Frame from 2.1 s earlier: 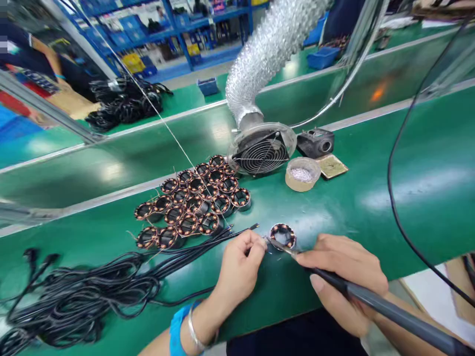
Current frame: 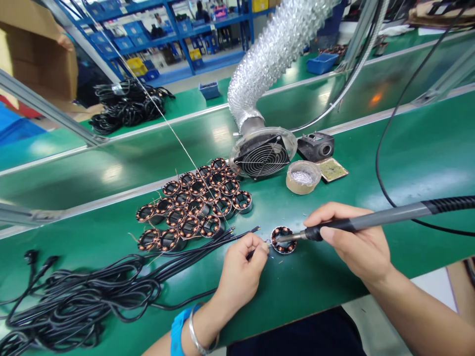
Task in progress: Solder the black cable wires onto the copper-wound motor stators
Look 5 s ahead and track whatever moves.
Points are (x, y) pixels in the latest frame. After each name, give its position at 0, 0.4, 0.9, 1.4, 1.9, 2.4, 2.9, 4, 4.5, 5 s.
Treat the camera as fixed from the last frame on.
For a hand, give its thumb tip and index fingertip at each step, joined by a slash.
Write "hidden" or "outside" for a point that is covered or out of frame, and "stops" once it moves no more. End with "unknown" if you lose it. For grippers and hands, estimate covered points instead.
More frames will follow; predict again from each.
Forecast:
soldering iron: (360, 223) (369, 236) (362, 239) (358, 271) (365, 266) (367, 262) (371, 265) (290, 247) (301, 266) (310, 285)
black power cable: (189, 301) (189, 301) (189, 300) (190, 299) (190, 299) (190, 299) (190, 300) (164, 303) (164, 307) (162, 312)
thin silver solder wire: (169, 127) (169, 126) (171, 128) (172, 129) (172, 129) (171, 128) (170, 128) (166, 136) (167, 126) (159, 136)
left hand: (267, 245)/(263, 258) (265, 243)/(262, 257) (265, 244)/(263, 257) (266, 244)/(263, 257) (265, 244)/(264, 257) (265, 244)/(263, 256) (265, 243)/(263, 256) (264, 241)/(260, 257) (263, 250)/(262, 270) (266, 249)/(263, 268)
right hand: (320, 226)/(308, 226) (326, 235)/(313, 232) (318, 237)/(308, 235) (321, 261)/(304, 255) (326, 259)/(312, 249) (326, 255)/(313, 245) (330, 252)/(318, 233) (272, 232)/(259, 232) (276, 250)/(262, 250) (288, 259)/(270, 258)

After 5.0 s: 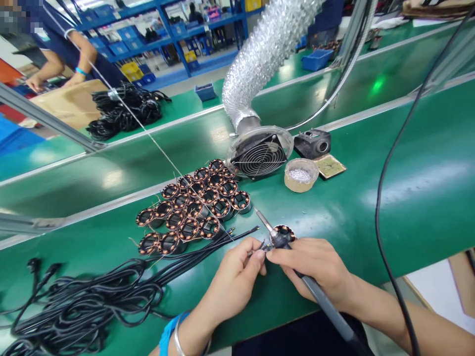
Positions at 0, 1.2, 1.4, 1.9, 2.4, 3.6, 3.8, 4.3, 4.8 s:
soldering iron: (310, 283) (339, 271) (379, 269) (376, 266) (371, 288) (372, 309) (376, 307) (378, 302) (374, 249)
black power cable: (163, 315) (193, 305) stops
thin silver solder wire: (154, 139) (158, 134) (159, 135) (161, 137) (162, 138) (164, 138) (164, 138) (163, 138) (159, 136)
left hand: (265, 249)/(263, 268) (270, 240)/(267, 256) stops
right hand: (287, 257)/(269, 257) (305, 250)/(294, 234) (329, 256)/(315, 242) (330, 255)/(320, 248) (330, 272)/(313, 264) (331, 287)/(311, 275) (335, 285)/(314, 271) (335, 282)/(315, 268) (334, 231)/(326, 217)

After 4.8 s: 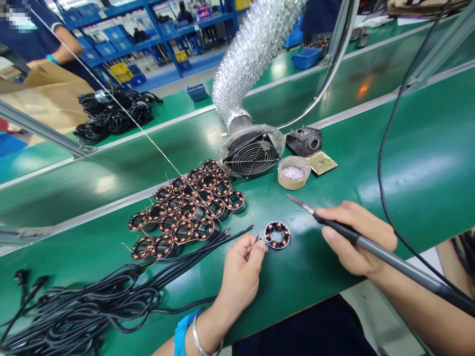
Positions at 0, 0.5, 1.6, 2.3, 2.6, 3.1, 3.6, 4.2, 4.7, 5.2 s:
soldering iron: (362, 241) (330, 232) (296, 245) (292, 239) (289, 242) (290, 243) (290, 243) (291, 243) (292, 240) (296, 234)
black power cable: (189, 306) (189, 305) (167, 303) (167, 302) (174, 300) (164, 300) (167, 297) (170, 293) (168, 296) (165, 297)
thin silver solder wire: (147, 138) (148, 134) (132, 133) (137, 133) (147, 132) (146, 137) (144, 147) (146, 141) (143, 143) (154, 135)
left hand: (265, 240)/(263, 254) (263, 239)/(264, 253) (257, 237)/(257, 246) (256, 237)/(254, 249) (253, 242)/(256, 253) (254, 239)/(251, 257) (261, 237)/(262, 253) (261, 237)/(258, 254) (260, 237)/(259, 254) (254, 236)/(252, 249)
right hand: (325, 226)/(317, 213) (302, 214)/(294, 210) (275, 239)/(265, 237) (271, 234)/(259, 234) (270, 233)/(260, 236) (272, 232)/(267, 240) (272, 235)/(265, 240) (270, 236)/(264, 237) (272, 236)/(265, 237) (274, 232)/(267, 225)

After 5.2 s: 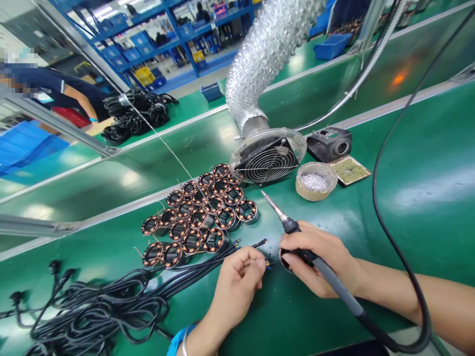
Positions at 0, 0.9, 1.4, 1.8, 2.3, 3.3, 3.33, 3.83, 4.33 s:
soldering iron: (321, 265) (311, 280) (318, 279) (331, 265) (325, 259) (323, 263) (323, 264) (331, 264) hidden
copper-wound motor stator: (292, 259) (297, 270) (299, 276) (320, 312) stops
copper-wound motor stator: (215, 240) (215, 240) (214, 243) (269, 258) (287, 255) (294, 252) (294, 252) (296, 255) hidden
black power cable: (165, 332) (186, 341) outside stops
black power cable: (212, 266) (212, 266) (212, 266) (212, 266) (212, 266) (212, 266) (212, 266) (212, 266) (222, 270)
thin silver solder wire: (163, 140) (171, 136) (181, 140) (210, 89) (196, 133) (176, 138) (174, 140) (163, 132) (163, 132)
left hand: (268, 257)/(265, 269) (277, 284)/(287, 280) (215, 248)/(215, 244) (277, 266)/(273, 267) (262, 231)/(265, 229) (280, 253)/(275, 270) (281, 252)/(276, 269) (299, 282)/(295, 297) (218, 262)/(221, 261)
right hand: (291, 255)/(284, 249) (288, 265)/(278, 269) (296, 279)/(283, 260) (300, 260)/(295, 248) (294, 271)/(293, 242) (301, 263)/(290, 246) stops

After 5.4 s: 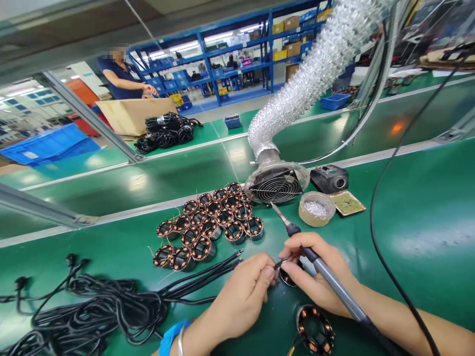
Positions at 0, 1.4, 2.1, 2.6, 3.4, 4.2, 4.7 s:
soldering iron: (322, 268) (308, 286) (312, 268) (300, 264) (353, 260) (340, 297) (346, 298)
black power cable: (197, 302) (202, 295) (197, 292) (202, 291) (204, 293) stops
thin silver solder wire: hidden (222, 144) (214, 153) (209, 156) (211, 154) stops
left hand: (274, 263)/(275, 284) (275, 265)/(274, 277) (268, 254)/(262, 267) stops
right hand: (288, 264)/(284, 249) (282, 265)/(271, 265) (282, 258)/(278, 250) (280, 254)/(269, 250) (316, 254)/(308, 248) (309, 281)/(293, 269) (316, 283)/(297, 269)

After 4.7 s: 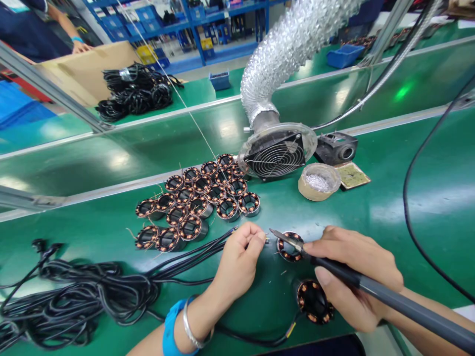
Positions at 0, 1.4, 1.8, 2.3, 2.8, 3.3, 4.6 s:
soldering iron: (367, 286) (322, 272) (317, 274) (312, 263) (373, 275) (379, 258) (389, 303)
black power cable: (193, 283) (189, 285) (177, 296) (191, 294) (192, 296) (194, 294) (196, 293)
thin silver solder wire: (194, 119) (175, 129) (176, 127) (167, 123) (173, 123) (177, 129) (181, 131)
left hand: (263, 231)/(261, 245) (269, 243)/(268, 256) (272, 242)/(266, 255) (269, 237)/(265, 252) (267, 240)/(266, 253) (269, 241)/(267, 255) (268, 242)/(267, 258)
right hand: (324, 266)/(305, 254) (287, 247)/(273, 251) (286, 247)/(273, 248) (288, 240)/(273, 240) (325, 253)/(310, 234) (331, 252)/(321, 244) (338, 281)/(321, 265)

